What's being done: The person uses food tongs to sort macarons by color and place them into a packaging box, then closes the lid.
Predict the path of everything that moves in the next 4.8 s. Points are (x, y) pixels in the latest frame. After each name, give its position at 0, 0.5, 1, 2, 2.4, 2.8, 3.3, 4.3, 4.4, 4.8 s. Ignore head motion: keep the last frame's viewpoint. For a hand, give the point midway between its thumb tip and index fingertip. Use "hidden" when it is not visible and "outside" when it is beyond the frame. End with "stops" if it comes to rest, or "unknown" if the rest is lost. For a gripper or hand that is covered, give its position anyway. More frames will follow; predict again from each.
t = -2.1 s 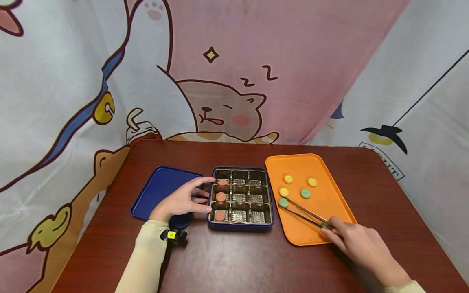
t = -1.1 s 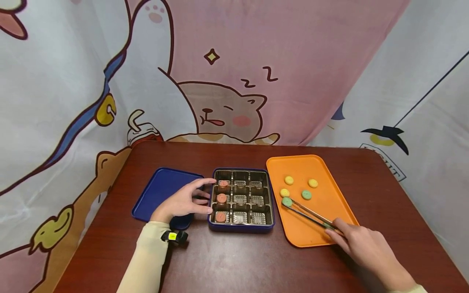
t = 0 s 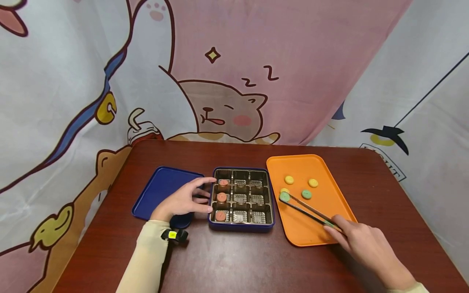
metal food tongs: (310, 212) (305, 212) (293, 214) (273, 221) (272, 220) (272, 220) (277, 219) (308, 211) (312, 209) (323, 211)
green macaron: (284, 197) (276, 196) (263, 199) (245, 210) (242, 218) stops
right hand: (337, 231) (328, 230) (316, 230) (299, 234) (300, 235) (299, 235) (303, 233) (332, 229) (336, 228) (346, 228)

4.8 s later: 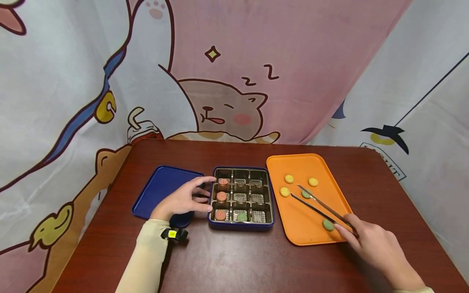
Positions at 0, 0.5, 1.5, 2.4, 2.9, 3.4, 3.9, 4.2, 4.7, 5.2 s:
metal food tongs: (323, 210) (331, 209) (330, 210) (329, 210) (328, 210) (327, 208) (320, 207) (313, 206) (299, 203) (282, 202)
green macaron: (306, 194) (306, 194) (306, 193) (306, 193) (305, 192) (303, 191) (295, 189) (287, 188) (274, 187) (256, 187)
right hand: (346, 228) (353, 228) (352, 228) (352, 229) (350, 229) (349, 229) (343, 226) (337, 225) (323, 222) (308, 219)

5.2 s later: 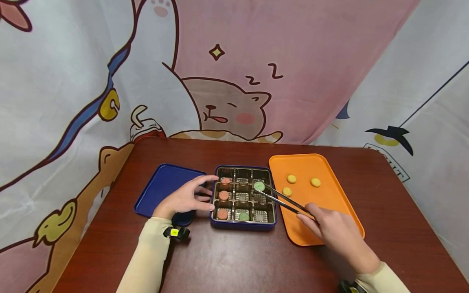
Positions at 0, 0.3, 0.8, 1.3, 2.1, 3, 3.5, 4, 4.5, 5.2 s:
metal food tongs: (285, 202) (279, 203) (272, 202) (270, 202) (285, 206) (314, 214) (327, 221) (337, 227) (349, 232) (359, 241)
green macaron: (259, 186) (251, 188) (245, 189) (243, 197) stops
right hand: (310, 219) (304, 220) (297, 219) (297, 220) (310, 223) (340, 236) (352, 241) (364, 247) (378, 255) (390, 265)

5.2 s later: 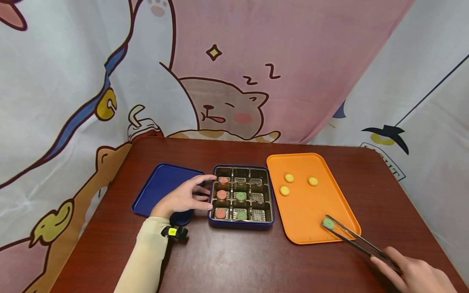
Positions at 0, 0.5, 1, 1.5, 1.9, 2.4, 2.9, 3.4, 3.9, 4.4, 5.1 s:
metal food tongs: (355, 239) (355, 239) (355, 239) (352, 238) (348, 235) (337, 228) (325, 220) (309, 208) (290, 197) (275, 189) (265, 184)
green macaron: (328, 223) (328, 222) (327, 222) (325, 221) (321, 218) (311, 211) (298, 204) (283, 194) (264, 184) (249, 179) (238, 180)
right hand: (386, 263) (385, 263) (384, 263) (381, 260) (376, 258) (364, 251) (351, 240) (334, 226) (313, 212) (297, 204) (288, 196)

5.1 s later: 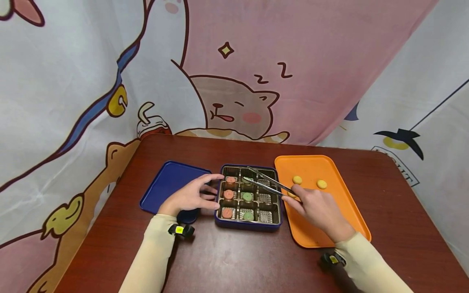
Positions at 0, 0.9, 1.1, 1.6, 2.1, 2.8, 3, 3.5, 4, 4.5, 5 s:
metal food tongs: (273, 185) (284, 188) (292, 190) (309, 197) (316, 202) (317, 208) stops
right hand: (297, 199) (308, 205) (315, 208) (332, 215) (339, 221) (338, 225) (339, 225) stops

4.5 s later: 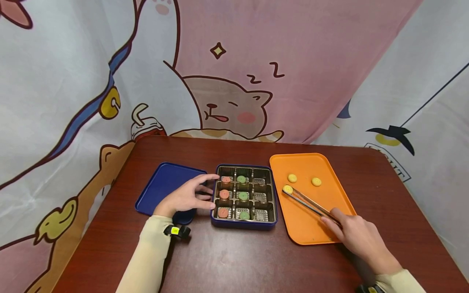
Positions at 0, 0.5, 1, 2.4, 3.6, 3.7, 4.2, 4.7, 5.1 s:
metal food tongs: (312, 205) (312, 206) (308, 210) (295, 223) (310, 203) (310, 201) (313, 194) stops
yellow macaron: (287, 190) (285, 189) (281, 193) (264, 213) (259, 216) stops
right hand: (334, 223) (335, 224) (332, 228) (323, 241) (334, 222) (335, 220) (334, 213) (333, 209) (331, 207)

